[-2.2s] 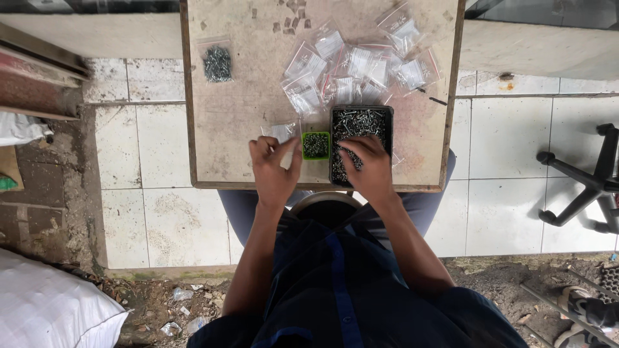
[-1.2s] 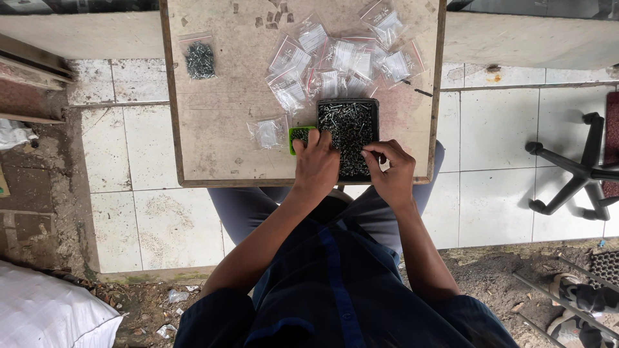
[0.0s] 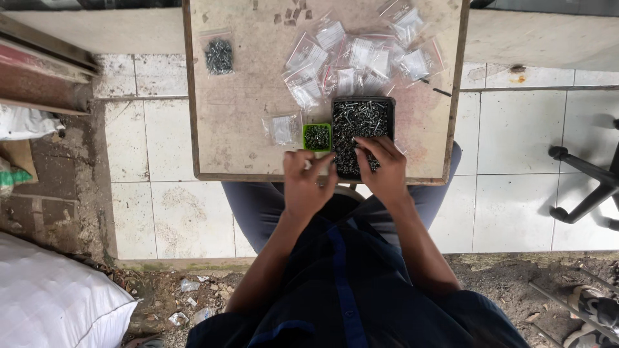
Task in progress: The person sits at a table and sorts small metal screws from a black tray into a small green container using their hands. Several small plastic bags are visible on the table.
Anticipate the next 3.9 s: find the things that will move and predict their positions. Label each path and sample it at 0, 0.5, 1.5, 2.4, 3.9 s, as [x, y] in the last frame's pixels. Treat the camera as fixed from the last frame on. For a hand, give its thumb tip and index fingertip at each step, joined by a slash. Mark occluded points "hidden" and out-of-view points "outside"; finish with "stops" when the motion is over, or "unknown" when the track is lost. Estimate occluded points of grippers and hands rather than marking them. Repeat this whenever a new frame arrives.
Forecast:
left hand: [332, 165]/[335, 155] [348, 157]/[340, 167] [295, 142]/[294, 140] [347, 151]/[339, 157] [349, 152]/[339, 159]
right hand: [358, 147]/[354, 137] [360, 160]/[361, 160] [348, 158]/[350, 160] [353, 159]/[354, 158] [359, 159]/[359, 155]

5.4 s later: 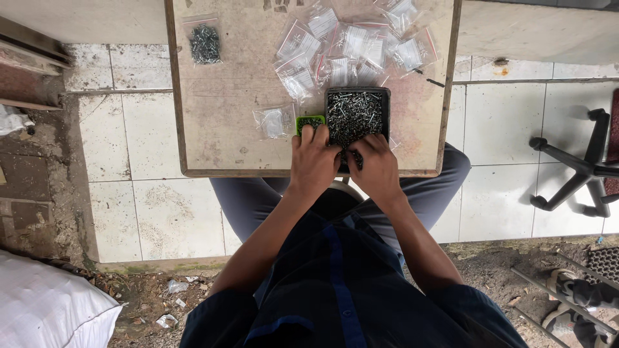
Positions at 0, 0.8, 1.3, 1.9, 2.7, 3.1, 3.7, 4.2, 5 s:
small metal screw: hidden hidden hidden hidden [370, 129] [342, 142] hidden hidden hidden
left hand: [338, 156]/[336, 153] [344, 151]/[337, 156] [303, 134]/[302, 137] [331, 150]/[330, 144] [321, 131]/[319, 136] [299, 129]/[298, 132] [324, 135]/[325, 129] [343, 129]/[339, 138] [305, 133]/[301, 135]
right hand: [349, 153]/[352, 151] [354, 131]/[358, 131] [359, 133]/[360, 133] [352, 133]/[353, 122] [372, 129]/[370, 126] [344, 142]/[341, 137] [352, 134]/[352, 130] [352, 132]/[352, 130] [361, 137]/[365, 137]

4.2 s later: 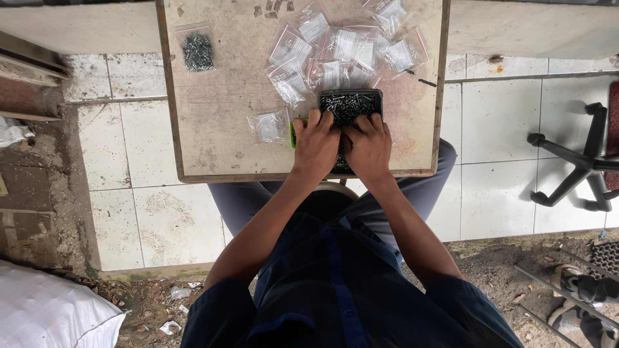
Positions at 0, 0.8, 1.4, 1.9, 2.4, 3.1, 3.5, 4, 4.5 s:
small metal screw: hidden hidden hidden hidden hidden [301, 143] [286, 133] hidden hidden
left hand: [337, 132]/[333, 140] [298, 137]/[295, 139] [333, 142]/[333, 135] [333, 135]/[332, 141] [341, 141]/[338, 144] [296, 145]/[298, 146] [285, 137]/[283, 134] [333, 143]/[337, 131] [345, 132]/[342, 132]
right hand: [345, 134]/[345, 132] [352, 140]/[356, 139] [348, 131]/[348, 130] [346, 133]/[347, 131] [354, 130]/[353, 130] [353, 130]/[350, 131] [336, 134]/[335, 133] [349, 131]/[351, 126] [353, 132]/[357, 130]

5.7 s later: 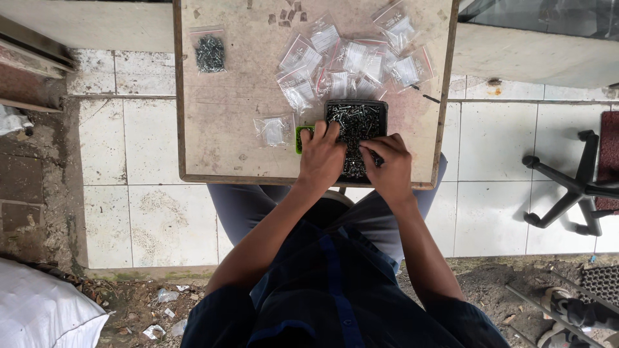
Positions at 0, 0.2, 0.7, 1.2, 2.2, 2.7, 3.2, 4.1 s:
small metal screw: [360, 145] [366, 144] [366, 144] [367, 144] [372, 142] [348, 185] hidden hidden
left hand: [341, 150]/[339, 153] [339, 144]/[337, 151] [350, 142]/[344, 148] [355, 139]/[346, 147] [349, 137]/[343, 138] [290, 137]/[293, 133] [338, 154]/[341, 147] [352, 160]/[345, 165]
right hand: [362, 146]/[359, 143] [370, 144]/[367, 139] [369, 143]/[366, 139] [368, 144]/[367, 140] [374, 142]/[375, 139] [344, 189]/[350, 183] [350, 154]/[352, 152] [376, 153]/[376, 152]

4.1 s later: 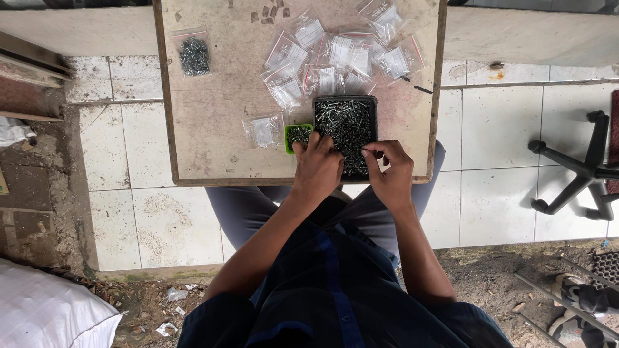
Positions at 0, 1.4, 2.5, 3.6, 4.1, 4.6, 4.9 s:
small metal screw: hidden hidden hidden hidden [344, 145] [358, 147] [360, 146]
left hand: [343, 157]/[337, 162] [317, 154]/[319, 143] [319, 137]/[321, 139] [281, 132]/[275, 136] [336, 155]/[335, 148] [337, 141]/[331, 154] [333, 140]/[328, 155]
right hand: [366, 149]/[365, 148] [339, 155]/[343, 147] [356, 143]/[353, 138] [320, 141]/[320, 127] [348, 144]/[347, 143] [361, 146]/[361, 145] [363, 145]/[363, 145]

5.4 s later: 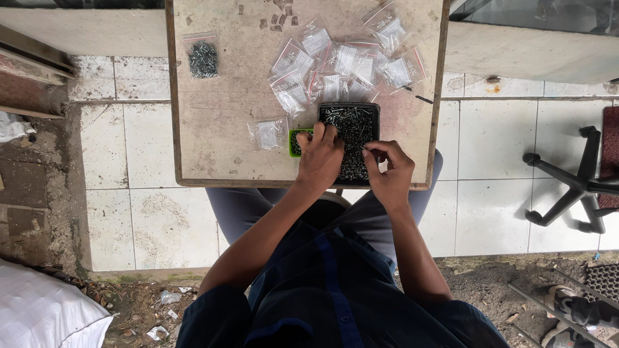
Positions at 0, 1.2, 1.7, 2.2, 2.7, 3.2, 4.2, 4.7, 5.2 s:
left hand: [336, 144]/[335, 153] [306, 139]/[304, 139] [284, 142]/[288, 136] [332, 155]/[333, 150] [334, 149]/[332, 155] [335, 148]/[330, 158] [279, 148]/[278, 140] [334, 157]/[328, 158] [335, 157]/[329, 164]
right hand: [367, 149]/[367, 146] [346, 144]/[347, 146] [335, 151]/[335, 142] [352, 145]/[348, 143] [344, 151]/[344, 147] [355, 146]/[352, 146] [332, 152]/[325, 148] [346, 161]/[348, 153] [345, 157]/[345, 156]

